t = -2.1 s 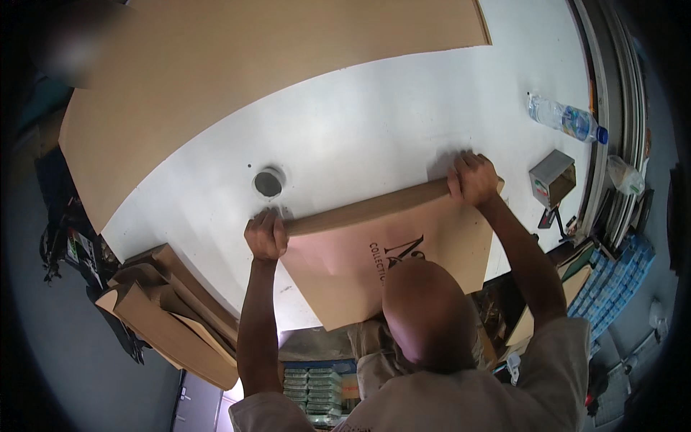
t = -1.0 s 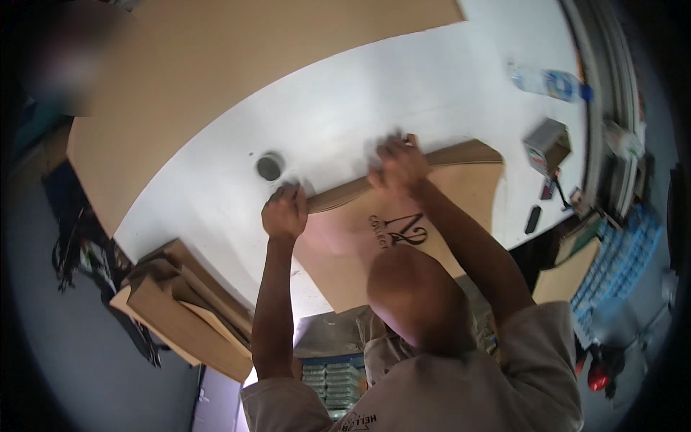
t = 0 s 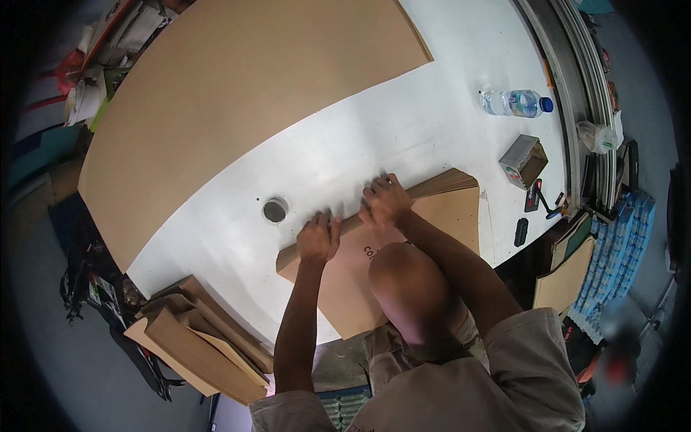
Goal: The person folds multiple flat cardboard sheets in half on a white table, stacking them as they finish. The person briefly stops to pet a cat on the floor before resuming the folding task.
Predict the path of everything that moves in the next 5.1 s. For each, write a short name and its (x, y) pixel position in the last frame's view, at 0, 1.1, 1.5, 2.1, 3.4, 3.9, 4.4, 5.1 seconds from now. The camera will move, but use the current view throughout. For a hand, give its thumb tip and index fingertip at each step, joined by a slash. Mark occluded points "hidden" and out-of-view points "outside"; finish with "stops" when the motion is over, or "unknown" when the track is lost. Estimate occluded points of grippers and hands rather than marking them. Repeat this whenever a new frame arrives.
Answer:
left hand: (336, 218)/(328, 216) (342, 203)/(332, 201) (339, 215)/(332, 220) (338, 217)/(333, 215) (326, 217)/(317, 215) (296, 230)/(292, 230) (317, 222)/(309, 214) (337, 195)/(331, 198)
right hand: (365, 209)/(370, 194) (367, 208)/(370, 192) (391, 205)/(396, 194) (438, 187)/(440, 178) (396, 203)/(399, 191) (391, 199)/(398, 191) (363, 196)/(369, 189) (349, 199)/(353, 190)

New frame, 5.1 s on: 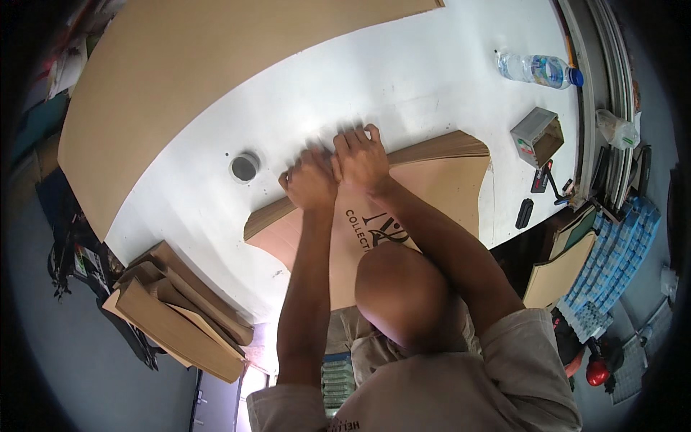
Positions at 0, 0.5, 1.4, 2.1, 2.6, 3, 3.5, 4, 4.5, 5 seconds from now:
stack of brown cardboard sheets with N2 Collection logo: (369, 221) (377, 228) (377, 194) (375, 202) (380, 195) (386, 221) (347, 249) (337, 245) (348, 249) (357, 240)
left hand: (321, 155)/(314, 158) (319, 141)/(321, 152) (332, 253)/(308, 260) (325, 256)/(307, 263) (325, 257)/(316, 252) (356, 289)/(351, 285) (395, 289)/(402, 276) (418, 281)/(417, 276) (331, 294)/(305, 299) (325, 290)/(312, 276)
right hand: (334, 159)/(339, 150) (399, 135)/(401, 122) (478, 185)/(479, 188) (473, 195)/(474, 191) (473, 187)/(478, 185) (469, 175)/(475, 165) (427, 250)/(447, 227) (418, 249)/(418, 235) (431, 241)/(429, 223) (441, 237)/(439, 226)

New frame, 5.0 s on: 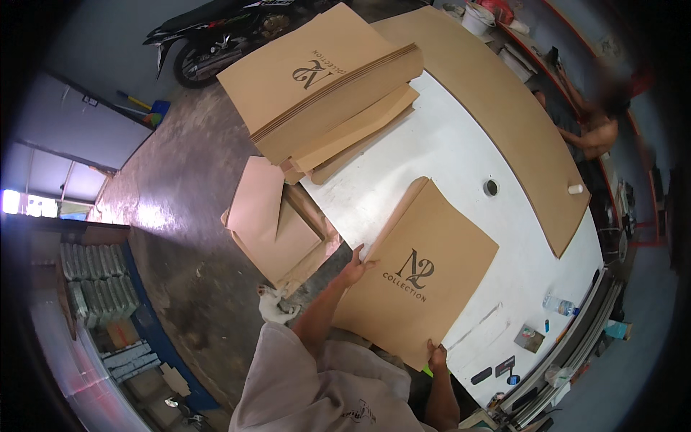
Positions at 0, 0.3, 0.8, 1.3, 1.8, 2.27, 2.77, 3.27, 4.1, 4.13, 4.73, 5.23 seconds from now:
stack of brown cardboard sheets with N2 Collection logo: (417, 274) (422, 274) (422, 271) (418, 271) (433, 263) (431, 193) (352, 101) (313, 53) (321, 80) (322, 82) (322, 72) (309, 67)
left hand: (377, 260)/(361, 245) (385, 260)/(373, 245) (387, 264)/(372, 251) (382, 268)/(365, 270) (394, 272)/(376, 266) (389, 234)/(371, 231) (325, 156)/(315, 168) (277, 87)/(282, 97) (285, 105)/(293, 108) (286, 105)/(294, 108) (281, 105)/(272, 122) (317, 350)/(319, 357)
right hand: (428, 339)/(430, 335) (432, 339)/(432, 335) (454, 321)/(443, 328) (456, 317)/(451, 331) (485, 301)/(479, 309) (545, 259)/(540, 254) (519, 135)/(519, 154) (404, 30)/(421, 39) (402, 62)/(425, 78) (403, 62)/(426, 78) (414, 55)/(440, 54) (388, 67)/(394, 76)

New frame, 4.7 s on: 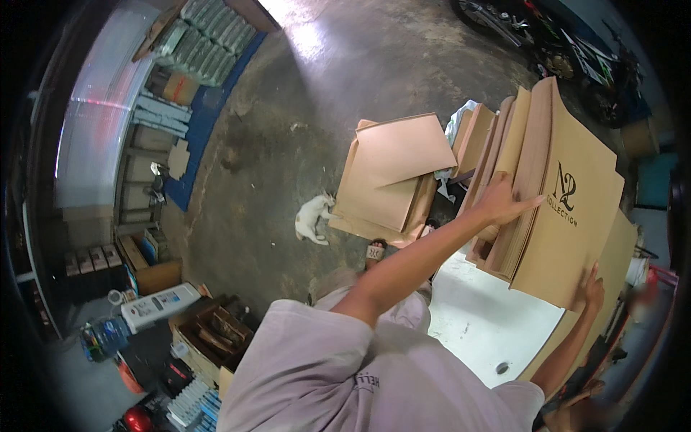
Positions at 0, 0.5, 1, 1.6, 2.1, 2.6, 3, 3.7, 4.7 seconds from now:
white cat with orange and black patches: (311, 217) (311, 217) (311, 217) (311, 217) (311, 217) (304, 213) (301, 207) stops
left hand: (530, 201)/(505, 181) (304, 290)/(298, 292) (330, 278)/(325, 276) (373, 256)/(365, 256) (329, 233)/(322, 232) (303, 207)/(294, 206) (303, 200)/(296, 199) (298, 202)/(295, 201) (312, 203)/(300, 197)
right hand: (592, 264)/(597, 280) (579, 294)/(573, 289) (385, 284)/(391, 286) (390, 268)/(395, 272) (398, 244)/(404, 243) (402, 231)/(404, 228) (391, 244)/(393, 241) (399, 242)/(400, 242) (399, 245)/(401, 242)

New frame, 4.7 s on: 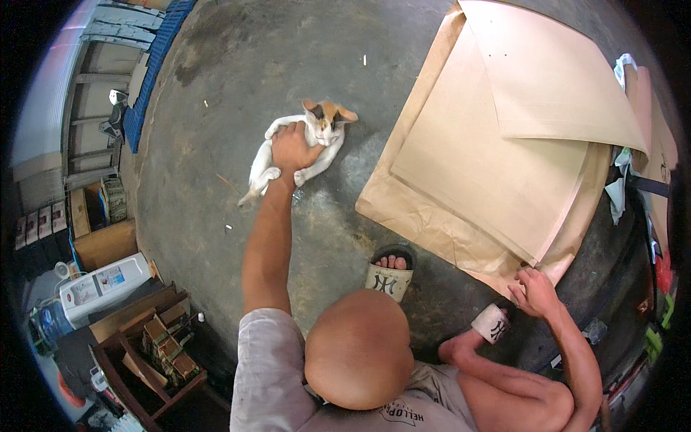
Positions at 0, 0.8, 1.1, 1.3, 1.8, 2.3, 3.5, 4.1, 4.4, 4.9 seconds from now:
stack of plain brown cardboard sheets: (491, 154) (491, 154) (491, 154) (491, 154) (491, 154) (491, 154) (495, 147) (492, 140) (490, 140) (488, 145)
white cat with orange and black patches: (300, 149) (301, 139) (300, 138) (305, 134) (311, 137) (303, 137) (337, 128) (423, 127) stops
left hand: (330, 144)/(304, 128) (326, 124)/(304, 126) (318, 122)/(299, 124) (318, 119)/(297, 119) (305, 115)/(291, 120) (319, 126)/(299, 126) (296, 119)/(288, 122) (394, 133)/(377, 115) (423, 149)/(398, 125) (424, 140)/(400, 140)
right hand: (514, 285)/(518, 278) (513, 284)/(517, 278) (511, 284)/(516, 277) (511, 285)/(516, 279) (510, 290)/(516, 284) (511, 284)/(515, 280) (537, 250)/(542, 253) (554, 214)/(556, 224) (558, 206)/(562, 215) (541, 215)/(546, 229)

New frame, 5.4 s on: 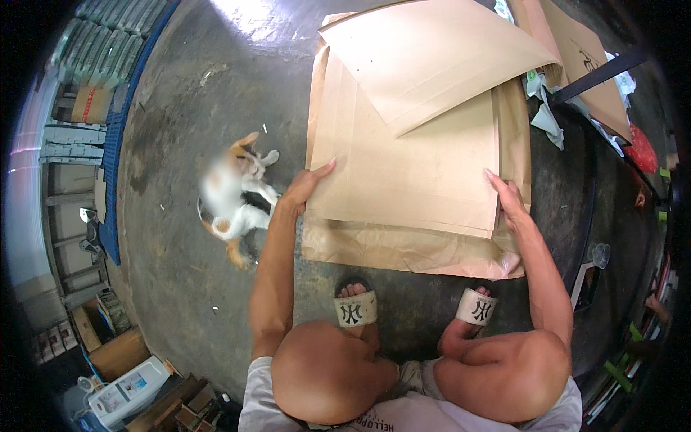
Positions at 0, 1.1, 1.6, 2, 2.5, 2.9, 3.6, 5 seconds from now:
stack of plain brown cardboard sheets: (406, 146) (419, 183) outside outside hidden outside outside outside
single plain brown cardboard sheet: (430, 56) (431, 30) outside stops
left hand: (334, 157)/(335, 169) (289, 205)/(292, 205) unknown
right hand: (487, 173)/(496, 182) (526, 223)/(535, 244) outside unknown

